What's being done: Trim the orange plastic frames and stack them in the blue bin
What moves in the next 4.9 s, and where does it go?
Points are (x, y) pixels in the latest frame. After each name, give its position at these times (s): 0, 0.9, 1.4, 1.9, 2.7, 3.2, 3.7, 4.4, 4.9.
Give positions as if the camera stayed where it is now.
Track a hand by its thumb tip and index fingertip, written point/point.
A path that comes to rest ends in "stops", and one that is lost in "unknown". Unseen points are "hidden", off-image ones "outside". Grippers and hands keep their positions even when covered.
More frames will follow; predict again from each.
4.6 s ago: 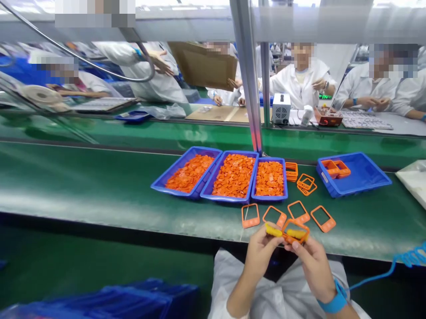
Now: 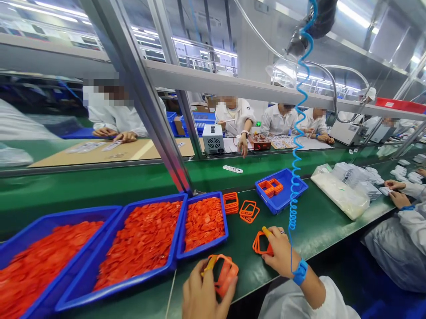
orange plastic frame: hidden (230, 268) (251, 254) (245, 257) (244, 268) (243, 275) (244, 277) (245, 262) (246, 252)
orange plastic frame: (264, 244) (254, 252) (251, 253) hidden hidden hidden hidden hidden hidden
right hand: (266, 257)/(260, 230) (256, 264)/(250, 239) (257, 262)/(245, 239) (251, 270)/(238, 243) (242, 286)/(235, 250) (241, 296)/(233, 265) (241, 300)/(231, 264) (243, 279)/(236, 247) (238, 271)/(239, 235)

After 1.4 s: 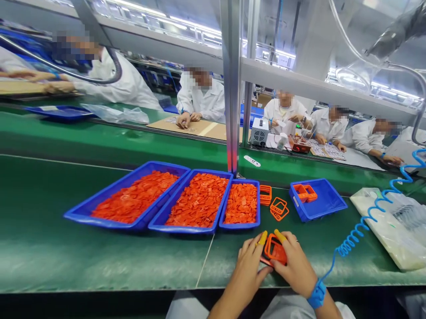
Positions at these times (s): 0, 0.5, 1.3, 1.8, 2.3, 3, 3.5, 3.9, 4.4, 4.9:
orange plastic frame: (274, 251) (269, 251) (268, 261) (266, 267) (265, 269) (269, 255) (278, 248) (277, 253) (273, 253) (277, 261)
left hand: (263, 265)/(270, 238) (257, 255)/(268, 236) (254, 260)/(265, 243) (256, 263)/(267, 252) (254, 255)/(259, 245) (265, 258)/(263, 238) (282, 255)/(273, 221) (276, 246)/(279, 227) (278, 259)/(277, 236) (292, 282)/(284, 240)
right hand: (278, 260)/(271, 233) (271, 265)/(264, 234) (262, 276)/(263, 240) (259, 285)/(257, 253) (258, 289)/(255, 250) (263, 270)/(263, 237) (270, 262)/(273, 228) (273, 267)/(278, 230) (294, 250)/(282, 234) (284, 256)/(272, 253)

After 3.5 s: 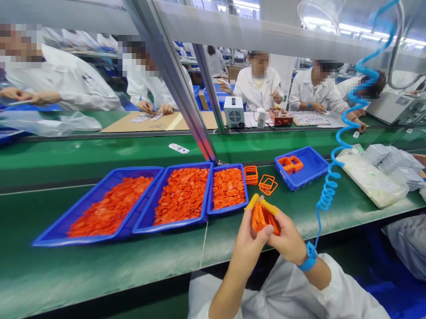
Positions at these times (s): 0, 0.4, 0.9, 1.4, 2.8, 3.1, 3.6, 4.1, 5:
orange plastic frame: (264, 219) (264, 223) (259, 224) (265, 230) (269, 235) (270, 236) (272, 238) (275, 239) (270, 215)
left hand: (267, 224)/(258, 197) (261, 218)/(264, 201) (264, 228)/(262, 209) (282, 242)/(272, 211) (281, 260)/(274, 220) (278, 264)/(276, 221) (276, 261)/(273, 223) (280, 266)/(276, 224) (270, 210)/(269, 198)
right hand: (257, 233)/(258, 203) (262, 235)/(262, 204) (280, 217)/(269, 206) (270, 224)/(262, 224) (268, 234)/(262, 225) (267, 238)/(263, 227) (271, 237)/(264, 227) (270, 242)/(264, 230) (266, 237)/(270, 203)

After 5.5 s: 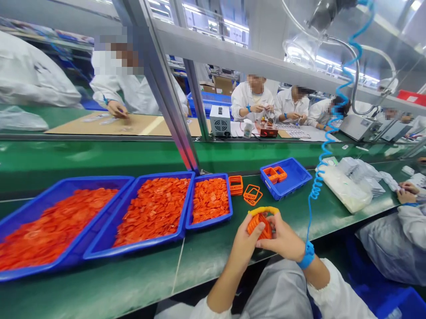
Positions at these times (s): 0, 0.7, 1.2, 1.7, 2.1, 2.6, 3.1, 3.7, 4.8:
orange plastic frame: (262, 226) (293, 168) (291, 169) (287, 168) stops
stack of orange plastic frames: (236, 184) (236, 184) (236, 184) (236, 184) (236, 184) (236, 184) (236, 184) (241, 211) (130, 120)
left hand: (263, 220)/(263, 211) (253, 220)/(256, 211) (262, 230)/(266, 221) (262, 230)/(266, 223) (263, 230)/(267, 224) (259, 235)/(265, 234) (255, 237)/(260, 238) (224, 228)/(243, 210) (149, 117)/(177, 116)
right hand: (253, 246)/(260, 211) (290, 175)/(295, 162) (288, 172)/(290, 169) (286, 173)/(288, 169) (290, 171)/(291, 166) (245, 195)/(242, 183) (237, 196)/(230, 177) (240, 228)/(225, 196) unknown

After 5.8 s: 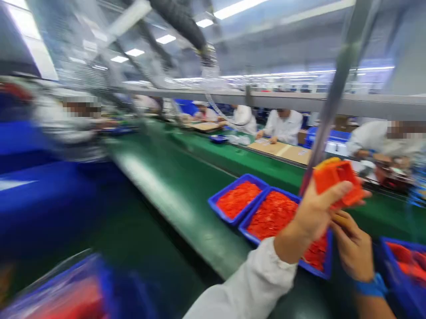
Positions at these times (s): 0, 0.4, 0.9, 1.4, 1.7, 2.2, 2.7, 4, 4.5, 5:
stack of orange plastic frames: (338, 183) (364, 201) (367, 205) (360, 200) (360, 201) (364, 210) (370, 211) (315, 172) (318, 175) (329, 183)
left hand: (365, 188)/(353, 175) (380, 202)/(369, 190) (384, 207)/(372, 196) (379, 203)/(365, 192) (378, 204)/(366, 191) (383, 225)/(374, 199) (396, 231)/(384, 198) (332, 173)/(323, 155) (334, 176)/(327, 159) (343, 181)/(338, 172)
right hand: (337, 224)/(333, 219) (391, 224)/(398, 226) (388, 231)/(386, 217) (375, 238)/(385, 213) (376, 233)/(374, 215) (376, 231)/(377, 214) (380, 226)/(377, 216) (299, 237)/(299, 234) (302, 233)/(300, 234) (329, 230)/(327, 228)

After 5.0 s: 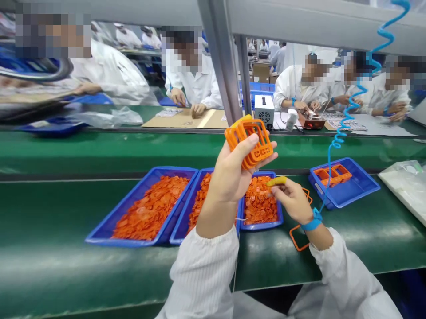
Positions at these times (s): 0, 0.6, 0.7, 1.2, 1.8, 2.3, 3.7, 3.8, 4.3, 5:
stack of orange plastic frames: (250, 144) (289, 164) (290, 164) (290, 165) (291, 163) (291, 164) (259, 146) (258, 147) (248, 144) (259, 148)
left hand: (262, 135)/(258, 126) (300, 159)/(293, 155) (302, 160)/(295, 155) (301, 162)/(296, 155) (304, 163)/(298, 153) (306, 167)/(298, 152) (257, 121)/(267, 127) (255, 121)/(266, 127) (245, 118)/(258, 125) (263, 127)/(267, 129)
right hand: (269, 189)/(268, 187) (308, 168)/(302, 171) (305, 170)/(300, 173) (301, 176)/(301, 171) (304, 175)/(300, 172) (301, 175)/(301, 167) (296, 211)/(294, 206) (285, 204)/(282, 200) (264, 192)/(264, 190) (266, 194)/(265, 195)

